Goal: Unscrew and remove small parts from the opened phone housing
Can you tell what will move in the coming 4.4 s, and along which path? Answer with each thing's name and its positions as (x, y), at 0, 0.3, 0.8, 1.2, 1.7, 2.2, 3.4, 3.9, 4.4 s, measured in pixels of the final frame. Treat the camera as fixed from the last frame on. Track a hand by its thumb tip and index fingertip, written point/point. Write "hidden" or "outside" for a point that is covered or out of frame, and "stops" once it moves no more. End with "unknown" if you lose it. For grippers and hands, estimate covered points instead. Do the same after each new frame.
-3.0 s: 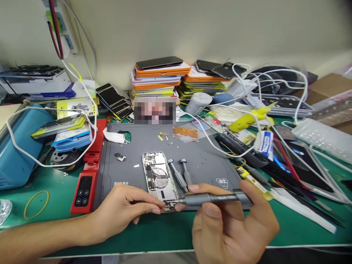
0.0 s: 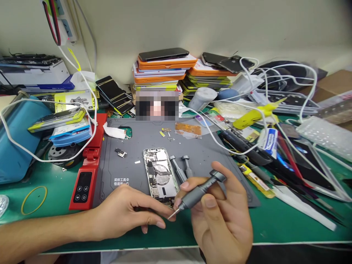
gray precision screwdriver: (198, 194) (197, 196) (173, 192) (168, 195) (162, 197) (165, 197) (232, 191) (235, 189) (175, 141)
left hand: (170, 226)/(178, 219) (170, 246)/(171, 249) (167, 241)/(167, 246) (167, 238)/(167, 242) (140, 169)/(141, 171) (133, 163)/(131, 165) (156, 188)/(148, 191) (153, 192)/(148, 191) (164, 216)/(149, 192)
right hand: (208, 191)/(214, 165) (190, 200)/(214, 181) (167, 198)/(173, 181) (176, 199)/(177, 186) (174, 199)/(166, 188) (178, 199)/(174, 185) (244, 190)/(249, 173) (248, 190)/(256, 169) (183, 139)/(180, 134)

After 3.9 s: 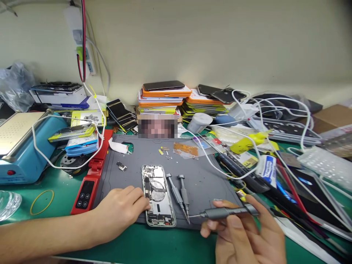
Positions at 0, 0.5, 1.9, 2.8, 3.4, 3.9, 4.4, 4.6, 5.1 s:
gray precision screwdriver: (225, 213) (170, 160) (176, 178) (172, 172) (167, 183) stops
opened phone housing: (158, 195) (158, 195) (159, 183) stops
left hand: (148, 206)/(145, 206) (158, 233)/(146, 206) (149, 206)/(151, 189) (146, 206)/(151, 189) (152, 206)/(150, 194) (151, 205)/(148, 198) stops
right hand: (236, 214)/(246, 195) (175, 160)/(175, 154) (171, 166)/(167, 156) (175, 163)/(172, 152) (173, 187)/(167, 164) stops

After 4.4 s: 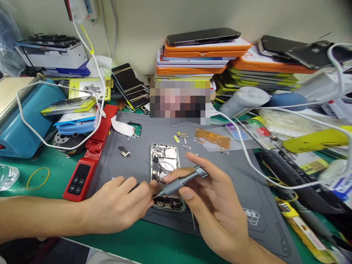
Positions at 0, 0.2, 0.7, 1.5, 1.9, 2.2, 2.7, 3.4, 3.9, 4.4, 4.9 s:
gray precision screwdriver: (179, 183) (178, 183) (176, 184) (177, 183) (178, 183) (178, 182) (178, 182) (187, 180) (181, 183) (177, 184) (173, 181)
left hand: (150, 198)/(150, 190) (148, 197)/(151, 189) (148, 199)/(150, 191) (149, 196)/(154, 187) (148, 197)/(152, 189) (149, 198)/(151, 191) (149, 198)/(150, 191) (148, 198)/(155, 183) stops
right hand: (185, 186)/(187, 157) (185, 186)/(186, 157) (184, 186)/(184, 157) (184, 187)/(186, 156) (185, 186)/(184, 155) (184, 184)/(184, 156) (183, 185)/(182, 155) (194, 183)/(201, 150) (178, 189)/(189, 170) (176, 189)/(181, 171) (183, 184)/(177, 164)

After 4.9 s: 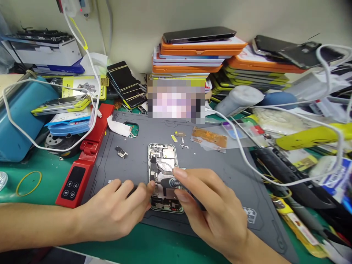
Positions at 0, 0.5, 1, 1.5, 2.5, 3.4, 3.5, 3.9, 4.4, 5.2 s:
gray precision screwdriver: (172, 183) (170, 182) (171, 184) (170, 183) (173, 181) (182, 191) (182, 193) (175, 196) stops
left hand: (145, 199)/(154, 183) (146, 200)/(153, 184) (147, 201)/(154, 185) (146, 200)/(153, 183) (148, 208)/(155, 194) (151, 213)/(147, 204) (153, 215)/(147, 204) (154, 215)/(146, 205) (151, 213)/(146, 205) (151, 211)/(146, 205)
right hand: (182, 186)/(176, 166) (187, 184)/(176, 164) (188, 186)/(176, 170) (184, 186)/(175, 169) (172, 187)/(179, 166) (185, 198)/(193, 159) (184, 201)/(189, 164) (180, 200)/(182, 167) stops

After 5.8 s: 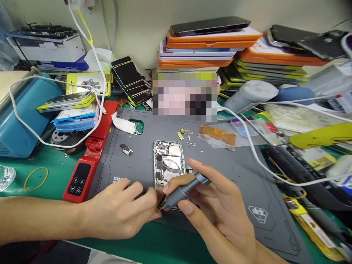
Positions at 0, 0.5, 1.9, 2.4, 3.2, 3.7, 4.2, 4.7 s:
gray precision screwdriver: (183, 191) (183, 191) (207, 188) (189, 173) (175, 171) (169, 175) stops
right hand: (189, 197)/(191, 162) (188, 198)/(189, 162) (196, 194)/(233, 161) (176, 180)/(206, 150) (168, 180)/(175, 153) (167, 179)/(168, 154) (180, 177)/(173, 157) (184, 177)/(172, 161)

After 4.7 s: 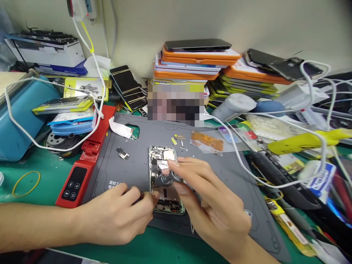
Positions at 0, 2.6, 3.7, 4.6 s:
gray precision screwdriver: (165, 180) outside (228, 208) hidden
small black and silver phone part: (122, 153) (122, 153) (127, 159) (137, 179)
left hand: (148, 214)/(149, 204) (147, 209)/(153, 195) (132, 158)/(128, 160) (142, 173)/(135, 171)
right hand: (178, 180)/(168, 164) outside (232, 200)/(233, 179) unknown

